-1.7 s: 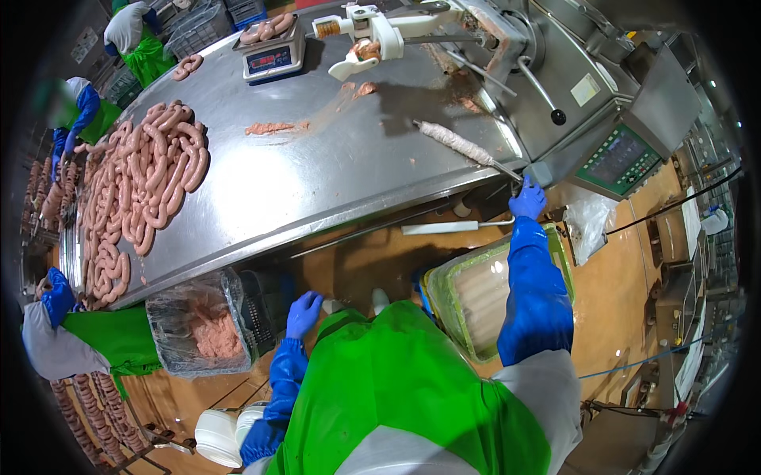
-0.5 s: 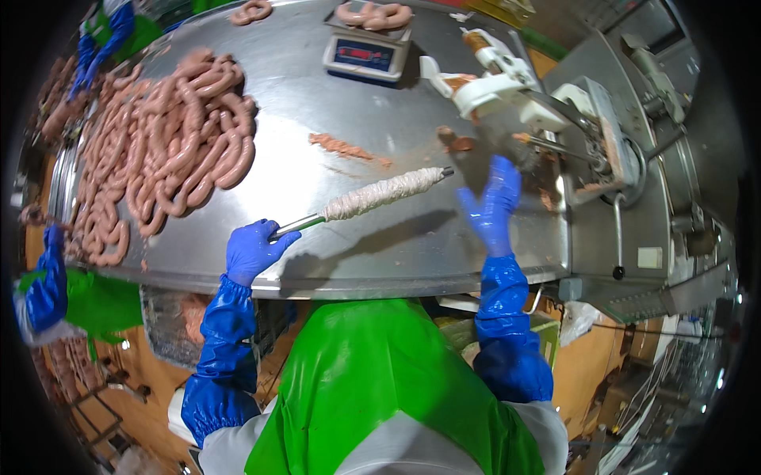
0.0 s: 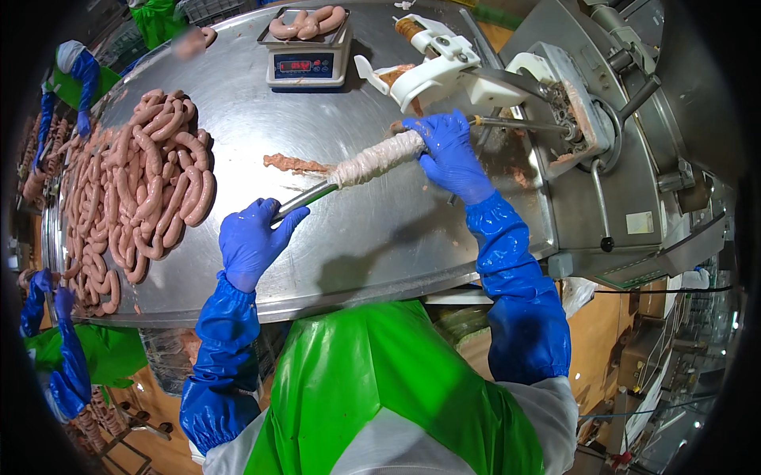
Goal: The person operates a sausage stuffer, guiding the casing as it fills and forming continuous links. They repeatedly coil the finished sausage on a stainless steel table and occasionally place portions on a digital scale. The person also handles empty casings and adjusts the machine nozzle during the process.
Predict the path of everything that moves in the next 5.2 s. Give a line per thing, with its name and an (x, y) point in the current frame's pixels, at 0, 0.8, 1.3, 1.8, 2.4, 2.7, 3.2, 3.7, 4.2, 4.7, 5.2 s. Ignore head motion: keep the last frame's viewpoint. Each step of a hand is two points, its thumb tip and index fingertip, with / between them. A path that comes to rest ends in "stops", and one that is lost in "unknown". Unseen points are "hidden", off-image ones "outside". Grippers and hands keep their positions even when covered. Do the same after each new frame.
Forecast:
long steel rod: (351, 175) (354, 161) (361, 160) (352, 159) (366, 152) (363, 165) (408, 117) stops
bunched white sausage casing: (378, 159) (398, 148) (441, 138) (454, 129) (537, 125) (543, 128) (543, 128) (547, 126) (545, 126) (546, 128) (528, 122)
left hand: (303, 212)/(271, 222) (299, 195)/(270, 197) (298, 196)/(268, 196) (300, 193)/(270, 192) (301, 185)/(271, 188) (326, 204)/(315, 219) (507, 141)/(507, 147) (454, 123)/(462, 135) (497, 123)/(493, 118) (417, 122)/(407, 117) (292, 147)/(282, 152)
right hand: (420, 154)/(407, 127) (482, 126)/(478, 123) (494, 136)/(496, 132) (457, 133)/(461, 129) (474, 127)/(471, 126) (489, 172)/(510, 144) (467, 293)/(472, 283) (475, 278)/(473, 272) (473, 251)/(470, 245) (455, 207)/(455, 192) (553, 118)/(544, 114)

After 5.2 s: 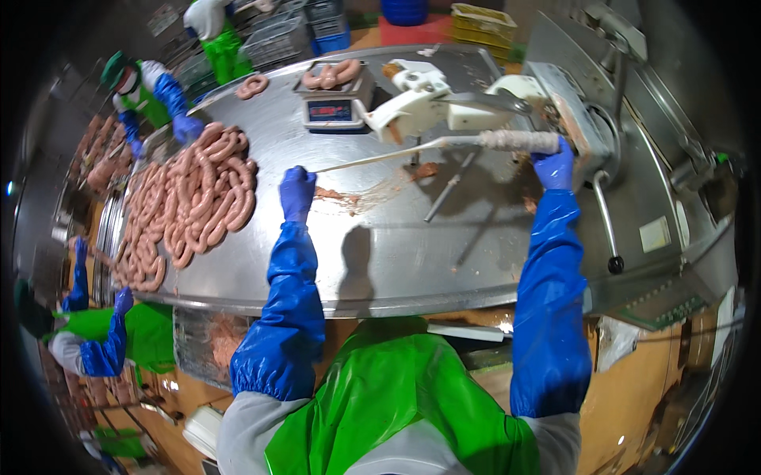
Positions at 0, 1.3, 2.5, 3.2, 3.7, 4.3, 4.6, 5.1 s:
white hinged sausage linking attachment: (410, 97) (444, 116) stops
strip of minced meat scraps: (337, 196) (337, 196) (337, 196) (337, 196) (337, 196) (336, 192) (366, 196) (222, 322)
long coiled chain of sausage links: hidden (444, 146) (388, 199) (409, 207) (406, 210) (396, 200) stops
left hand: (313, 172)/(305, 176) (442, 152)/(438, 128) (398, 140)/(397, 133) (444, 154)/(442, 138) (451, 158)/(448, 146) (304, 178)/(296, 179) (370, 194)/(366, 189) (213, 317)/(214, 317)
right hand: (555, 138)/(545, 136) (479, 151)/(467, 143) (482, 148)/(469, 142) (550, 156)/(542, 153) (486, 151)/(470, 142) (474, 153)/(470, 141) (488, 149)/(477, 140) (479, 151)/(478, 138)

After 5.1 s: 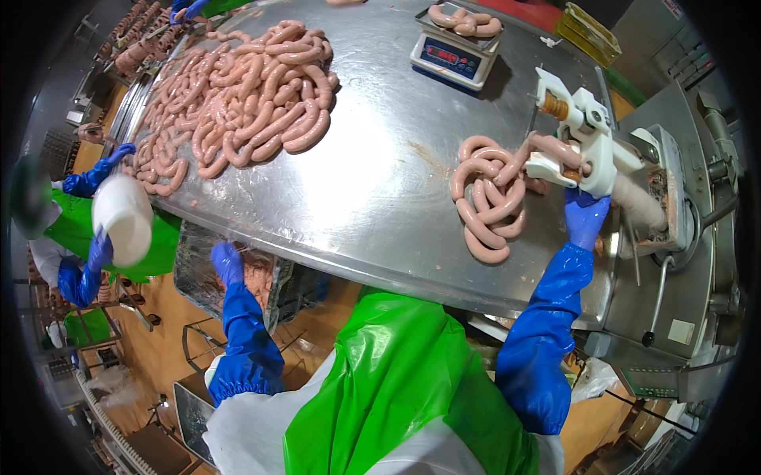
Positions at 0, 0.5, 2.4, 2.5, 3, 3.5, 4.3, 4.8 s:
short bunch of sausage links: (465, 21) (465, 21) (465, 21) (465, 21) (465, 21) (409, 4) (369, 12) (348, 19)
steel scale tray: (460, 30) (460, 30) (460, 30) (460, 30) (460, 30) (460, 30) (342, 42) (250, 252)
long coiled chain of sausage links: (490, 192) (490, 192) (491, 188) (490, 186) (480, 173) stops
left hand: (231, 245)/(230, 244) (382, 174)/(379, 158) (579, 180)/(578, 160) (576, 173)/(572, 156) (456, 44)/(454, 40) outside (298, 53)/(294, 65) (219, 268)/(222, 263)
right hand: (594, 183)/(596, 168) (592, 177)/(589, 162) (586, 181)/(589, 168) (584, 177)/(590, 163) (581, 190)/(590, 175) (571, 197)/(591, 182) (584, 190)/(591, 176) (607, 177)/(595, 162)

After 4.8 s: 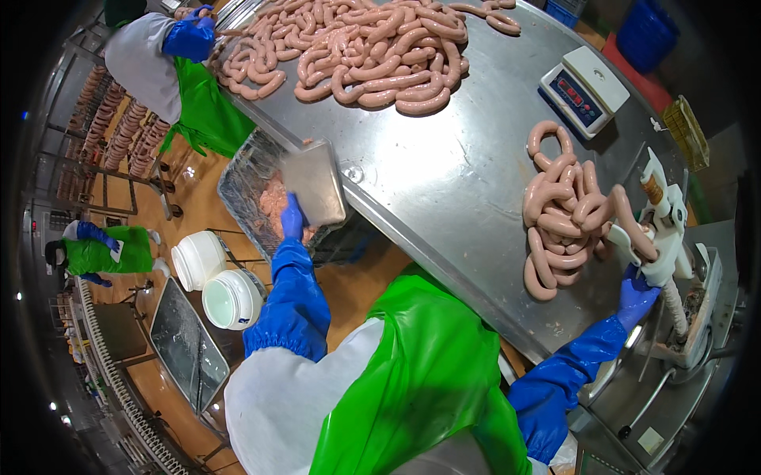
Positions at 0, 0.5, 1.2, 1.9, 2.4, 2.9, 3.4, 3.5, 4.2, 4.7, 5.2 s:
bunched white sausage casing: (674, 305) (674, 305) (674, 305) (665, 296) (667, 302) (667, 292) (673, 306) (675, 306) (681, 320) stops
steel scale tray: (314, 185) (492, 44) (604, 78) stops
long coiled chain of sausage links: (565, 214) (565, 214) (571, 214) (573, 229) (562, 204) (573, 206) (573, 209) (572, 207) (568, 207) (569, 192) (570, 221)
left hand: (276, 187)/(279, 184) (459, 66)/(453, 61) (637, 228)/(646, 213) (640, 259)/(648, 243) (637, 260)/(644, 247) (640, 257)/(648, 241) (639, 259)/(647, 244) (638, 259)/(645, 243) (641, 264)/(646, 247) (646, 261)/(649, 256) (601, 152)/(599, 148)
right hand: (659, 274)/(656, 257) (652, 282)/(653, 265) (648, 292)/(647, 275) (661, 326)/(663, 316) (667, 325)/(664, 314) (669, 324)/(666, 314) (657, 302)/(655, 290) (654, 302)/(652, 291) (649, 275)/(648, 256) (636, 271)/(651, 259) (633, 265)/(653, 259)

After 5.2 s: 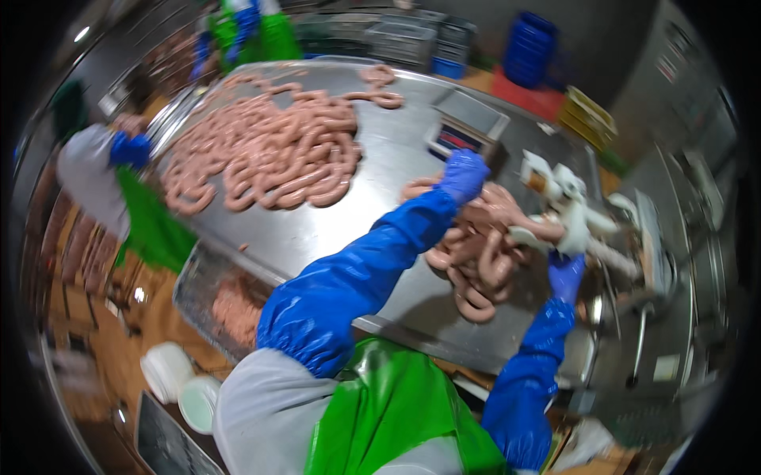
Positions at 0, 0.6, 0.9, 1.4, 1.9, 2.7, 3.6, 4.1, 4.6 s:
left hand: (481, 176)/(478, 174) (551, 240)/(552, 225) (551, 240)/(552, 223) (547, 237)/(551, 220) (549, 240)/(555, 224) (507, 214)/(504, 205) (550, 236)/(552, 224) stops
right hand: (553, 249)/(570, 234) (608, 271)/(602, 265) (618, 273)/(614, 268) (611, 270)/(606, 264) (570, 250)/(563, 240) (547, 249)/(566, 231) (596, 263)/(589, 257) (606, 266)/(601, 259) (616, 271)/(612, 265)

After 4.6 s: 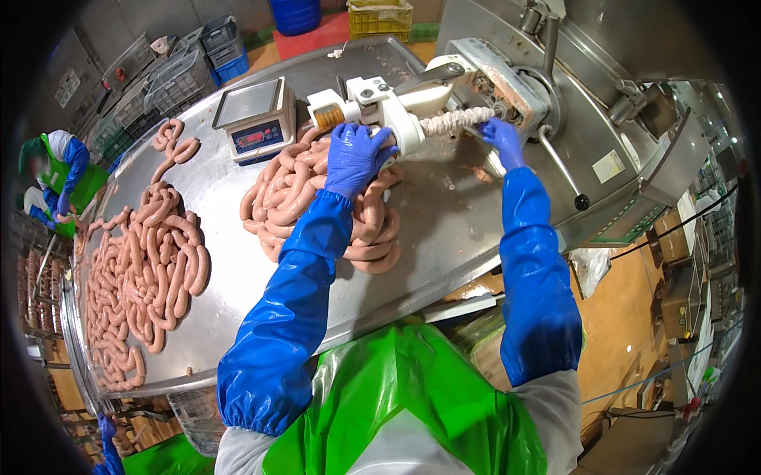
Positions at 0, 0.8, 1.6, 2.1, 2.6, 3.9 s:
long coiled chain of sausage links: (319, 202) (300, 205) (304, 207) (307, 204) (312, 200) (302, 201)
right hand: (489, 122)/(481, 119) (411, 146)/(409, 127) (409, 144)/(407, 130) (469, 123)/(460, 123) (490, 122)/(484, 119) (435, 137)/(424, 131)

